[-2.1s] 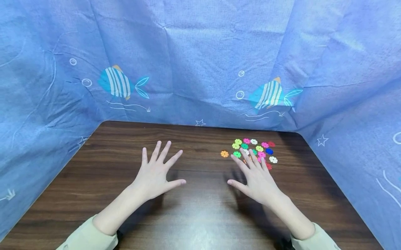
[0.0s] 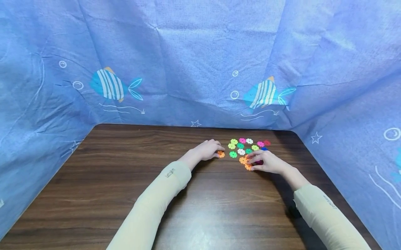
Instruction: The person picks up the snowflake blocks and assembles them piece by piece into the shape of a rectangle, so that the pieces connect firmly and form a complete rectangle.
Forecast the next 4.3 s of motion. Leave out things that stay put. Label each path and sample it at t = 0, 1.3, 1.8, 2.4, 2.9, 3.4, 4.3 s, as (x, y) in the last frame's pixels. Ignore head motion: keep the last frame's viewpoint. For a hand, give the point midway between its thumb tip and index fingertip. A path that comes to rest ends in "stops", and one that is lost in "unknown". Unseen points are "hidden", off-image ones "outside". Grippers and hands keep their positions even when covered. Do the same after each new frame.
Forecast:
orange snowflake block: (221, 154) (211, 157) (203, 158) (191, 152) (189, 151) (193, 154) (197, 167)
orange snowflake block: (249, 167) (248, 166) (250, 164) (240, 152) (222, 151) (211, 152) (207, 166)
left hand: (223, 154) (211, 155) (204, 155) (191, 150) (188, 149) (192, 152) (197, 164)
right hand: (250, 168) (248, 168) (248, 168) (238, 156) (218, 154) (210, 154) (206, 167)

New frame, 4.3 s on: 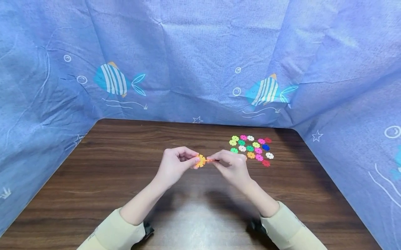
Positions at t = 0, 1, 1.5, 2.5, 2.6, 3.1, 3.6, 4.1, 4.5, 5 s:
orange snowflake block: (200, 161) (191, 163) (182, 159) (183, 155) (183, 154) (183, 155) (183, 153) (184, 152) (186, 150) (190, 151)
orange snowflake block: (209, 160) (199, 160) (189, 156) (192, 156) (192, 156) (191, 153) (193, 152) (194, 153) (196, 151) (201, 151)
orange snowflake block: (242, 157) (242, 157) (242, 157) (242, 158) (242, 158) (244, 157) (242, 149) (237, 141) (228, 143) (216, 150)
left hand: (199, 159) (193, 160) (183, 157) (189, 157) (189, 157) (189, 157) (192, 156) (193, 154) (197, 152) (202, 152)
right hand: (208, 161) (222, 156) (237, 150) (244, 158) (244, 158) (245, 157) (244, 151) (238, 142) (229, 142) (217, 148)

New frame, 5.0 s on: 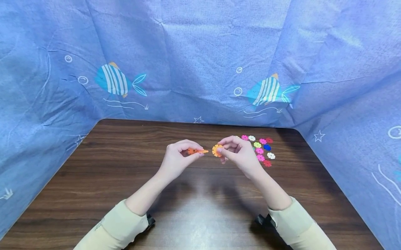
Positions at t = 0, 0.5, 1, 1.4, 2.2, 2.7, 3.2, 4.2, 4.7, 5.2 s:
orange snowflake block: (191, 151) (193, 155) (193, 161) (193, 160) (181, 155) stops
orange snowflake block: (202, 151) (203, 156) (202, 162) (202, 161) (190, 156) (189, 158) (189, 159) (189, 159) (189, 157) (190, 155)
orange snowflake block: (217, 151) (213, 156) (211, 162) (211, 161) (199, 157) (199, 158) (199, 161) (198, 162) (198, 159) (199, 158)
orange snowflake block: (251, 156) (251, 156) (251, 156) (251, 156) (251, 156) (251, 156) (251, 156) (253, 157) (253, 153) (250, 146)
left hand: (203, 153) (205, 157) (205, 163) (206, 162) (193, 158) (193, 159) (194, 161) (192, 162) (193, 160) (195, 156)
right hand: (218, 148) (214, 154) (212, 160) (212, 160) (234, 150) (248, 148) (254, 154) (255, 158) (255, 154) (251, 146)

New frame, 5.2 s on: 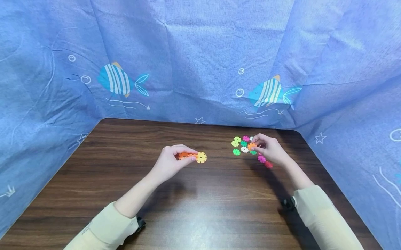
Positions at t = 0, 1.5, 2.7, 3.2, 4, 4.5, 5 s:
orange snowflake block: (182, 156) (192, 156) (190, 158) (184, 155) stops
orange snowflake block: (192, 155) (201, 154) (199, 155) (194, 153) (194, 157) stops
orange snowflake block: (201, 158) (210, 156) (208, 158) (203, 155) (203, 158) stops
orange snowflake block: (252, 147) (224, 154) (218, 158) (212, 155) stops
left hand: (197, 157) (207, 156) (204, 158) (199, 154) (200, 159) stops
right hand: (253, 147) (223, 155) (217, 159) (234, 150) (240, 148) (238, 153) (238, 153)

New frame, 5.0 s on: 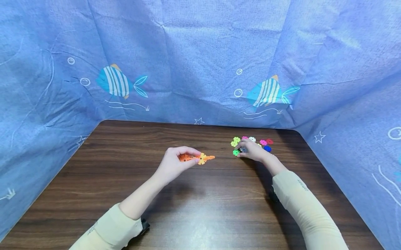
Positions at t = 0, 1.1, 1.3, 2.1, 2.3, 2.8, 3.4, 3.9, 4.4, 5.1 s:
orange snowflake block: (202, 159) (196, 157) (197, 154) (198, 152) (199, 152) (201, 156) hidden hidden (197, 156) (194, 156)
orange snowflake block: (210, 158) (204, 157) (204, 154) (206, 150) (207, 150) (209, 154) (208, 155) (208, 155) (203, 152) (200, 152)
light green snowflake block: (236, 153) (235, 142) (234, 141) (225, 144) (222, 147) (216, 152) (215, 153) (215, 152) (211, 149) (207, 147)
right hand: (237, 153) (235, 143) (235, 141) (226, 142) (224, 144) (217, 149) (216, 152) (222, 149) (243, 145) (256, 152)

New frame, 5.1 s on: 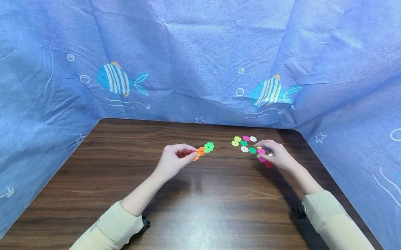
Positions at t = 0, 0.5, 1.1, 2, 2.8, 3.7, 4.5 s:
orange snowflake block: (201, 151) (201, 152) (199, 153) (202, 157) (206, 155) (208, 156) (209, 158)
light green snowflake block: (209, 147) (209, 149) (207, 151) (210, 155) (214, 152) (215, 155) (216, 156)
pink snowflake block: (261, 159) (261, 159) (262, 157) (252, 144) (234, 146) (226, 150) (224, 151)
left hand: (197, 154) (198, 155) (197, 156) (201, 160) (204, 157) (206, 159) (207, 161)
right hand: (258, 152) (262, 159) (260, 159) (249, 146) (232, 149) (223, 154) (222, 155)

